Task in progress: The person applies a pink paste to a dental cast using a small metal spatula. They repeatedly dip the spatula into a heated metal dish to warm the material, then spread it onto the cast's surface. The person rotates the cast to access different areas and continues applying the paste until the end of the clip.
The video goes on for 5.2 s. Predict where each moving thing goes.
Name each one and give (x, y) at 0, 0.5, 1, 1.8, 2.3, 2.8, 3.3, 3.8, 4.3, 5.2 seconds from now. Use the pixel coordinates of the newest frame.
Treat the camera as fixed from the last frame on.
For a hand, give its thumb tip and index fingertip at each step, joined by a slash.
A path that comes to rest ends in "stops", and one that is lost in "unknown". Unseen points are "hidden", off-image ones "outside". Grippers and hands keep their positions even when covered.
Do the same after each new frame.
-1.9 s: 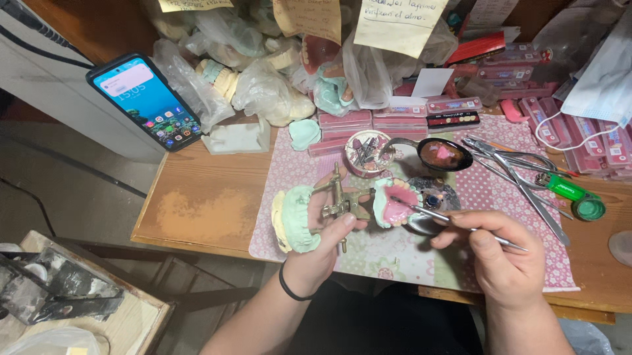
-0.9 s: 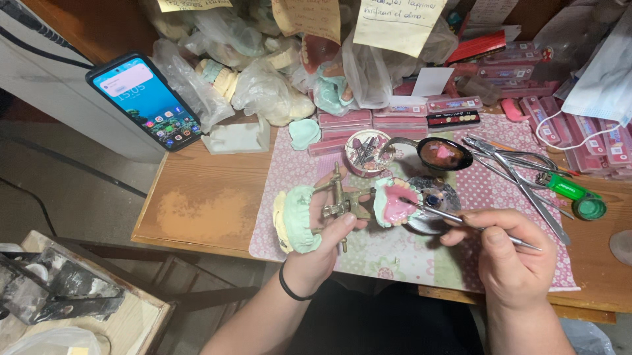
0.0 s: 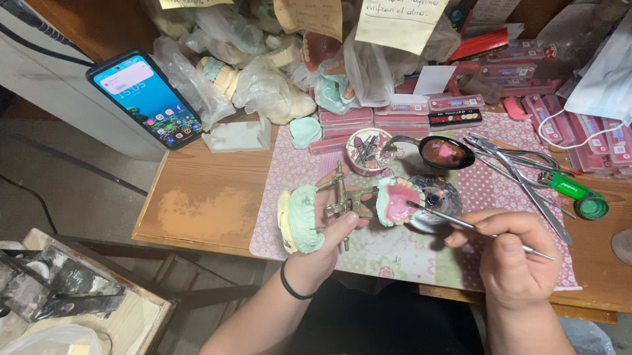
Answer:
metal articulator with dental casts: (343, 206) (343, 206) (342, 206) (342, 206) (342, 206) (341, 205) (346, 201) (341, 202) (322, 197) (316, 240)
small metal spatula: (479, 230) (465, 234) (461, 230) (465, 231) (457, 236) (474, 236) (523, 197) (566, 218) (501, 227) (495, 229)
left hand: (356, 215)/(343, 173) (357, 216)/(343, 175) (356, 216)/(341, 172) (357, 216)/(344, 176) (357, 215)/(344, 173) (356, 214)/(351, 183) (356, 213)/(350, 181) (355, 214)/(339, 171) (340, 219)/(355, 211) (325, 248)/(330, 228)
right hand: (503, 239)/(484, 230) (486, 245)/(466, 232) (480, 244)/(460, 228) (484, 242)/(462, 228) (473, 250)/(454, 231) (505, 249)/(480, 235) (545, 199)/(531, 194) (581, 221)/(554, 210) (518, 239)/(508, 231) (362, 329)/(338, 278)

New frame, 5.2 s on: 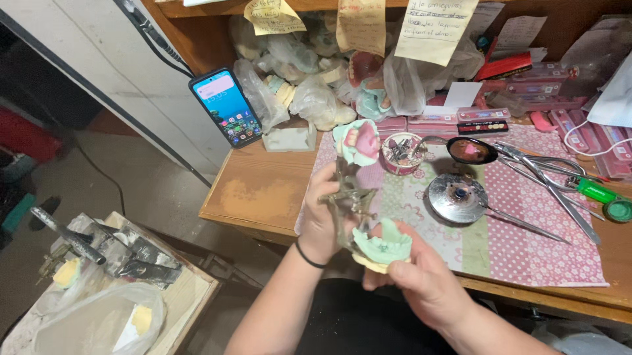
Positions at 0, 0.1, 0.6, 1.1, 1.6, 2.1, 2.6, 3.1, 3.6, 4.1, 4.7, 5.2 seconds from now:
metal articulator with dental casts: (355, 202) (365, 192) (372, 202) (382, 206) (369, 207) (364, 169) (368, 165) (367, 165) (368, 165) (363, 166) stops
small metal spatula: (518, 223) (518, 223) (518, 223) (518, 223) (518, 223) (523, 223) (560, 176) (537, 175) (488, 205) (431, 229) (439, 231) (431, 232)
left hand: (363, 203)/(366, 198) (331, 203)/(325, 172) (354, 191)/(357, 173) (363, 204)/(370, 180) (373, 228)/(371, 186) (382, 178)/(361, 142) (386, 174)/(361, 144) (386, 174)/(363, 142) (383, 178)/(358, 140) (379, 181)/(362, 164) (379, 181)/(358, 149) (379, 183)/(356, 148)
right hand: (390, 267)/(371, 240) (392, 264)/(388, 230) (393, 277)/(401, 241) (429, 274)/(423, 224) (441, 207)/(440, 172) (542, 238)/(538, 236) (560, 176)/(557, 164) (544, 171)/(529, 167) (492, 204)/(476, 199) (441, 233)/(428, 226) (450, 235)/(436, 227) (441, 237)/(428, 228)

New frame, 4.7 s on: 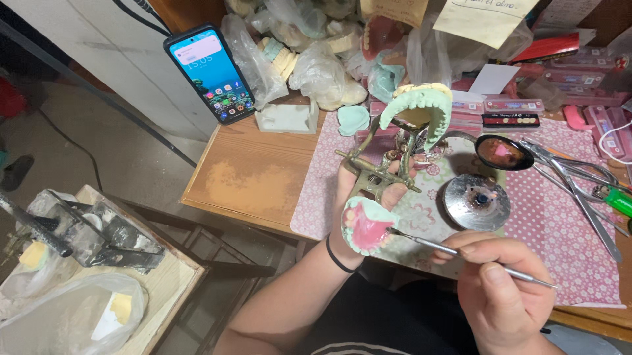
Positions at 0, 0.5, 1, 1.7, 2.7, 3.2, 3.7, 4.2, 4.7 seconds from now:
small metal spatula: (471, 258) (462, 259) (455, 260) (457, 266) (464, 256) (567, 206) (559, 213) (564, 214) (567, 216)
left hand: (401, 191)/(376, 146) (401, 192)/(373, 144) (401, 191)/(379, 167) (402, 193)/(384, 169) (401, 195)/(378, 168) (403, 190)/(381, 151) (404, 190)/(375, 147) (403, 191)/(378, 166) (405, 189)/(375, 144)
right hand: (487, 270)/(469, 255) (478, 272)/(460, 255) (471, 271)/(450, 256) (476, 275)/(452, 260) (478, 263)/(454, 251) (583, 196)/(568, 204) (582, 207)/(566, 210) (583, 210)/(571, 210) (584, 211)/(571, 211)

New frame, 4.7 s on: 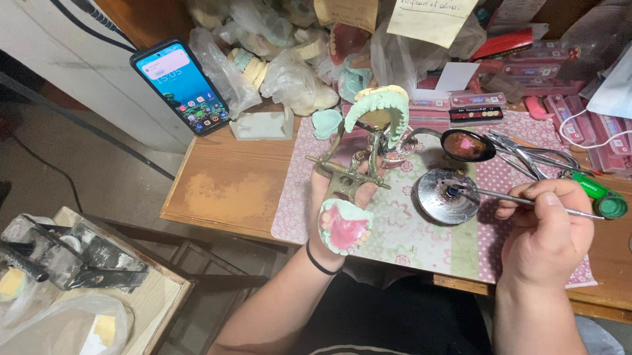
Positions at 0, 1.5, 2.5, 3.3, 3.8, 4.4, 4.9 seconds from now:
metal articulator with dental casts: (352, 172) (352, 176) (350, 174) (351, 173) (349, 172) (340, 188) (323, 208)
small metal spatula: (528, 202) (437, 236) (433, 256) (554, 182) (568, 193) (515, 216) (513, 217)
left hand: (373, 187)/(343, 146) (371, 194)/(351, 164) (369, 194)/(347, 162) (370, 191)/(344, 157) (374, 189)/(341, 145) (342, 194)/(334, 165) (305, 179)/(325, 167)
right hand: (542, 196)/(531, 197) (453, 233)/(431, 229) (450, 258)/(426, 249) (564, 178)/(551, 175) (580, 192)/(571, 186) (525, 225)/(517, 217) (439, 286)/(454, 220)

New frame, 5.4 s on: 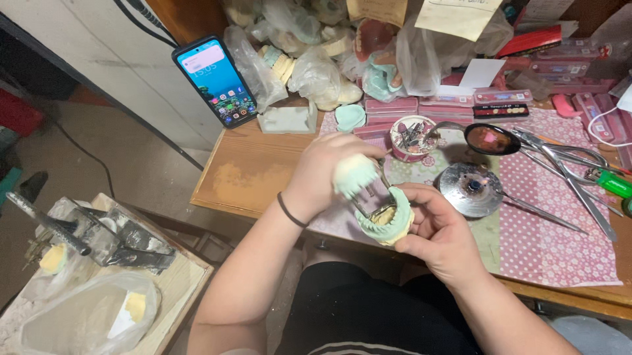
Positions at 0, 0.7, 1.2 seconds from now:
left hand: (374, 162)/(386, 158) (379, 178)/(390, 166) (386, 247)/(374, 173)
right hand: (392, 244)/(398, 194) (385, 244)/(413, 191) (378, 245)/(415, 205)

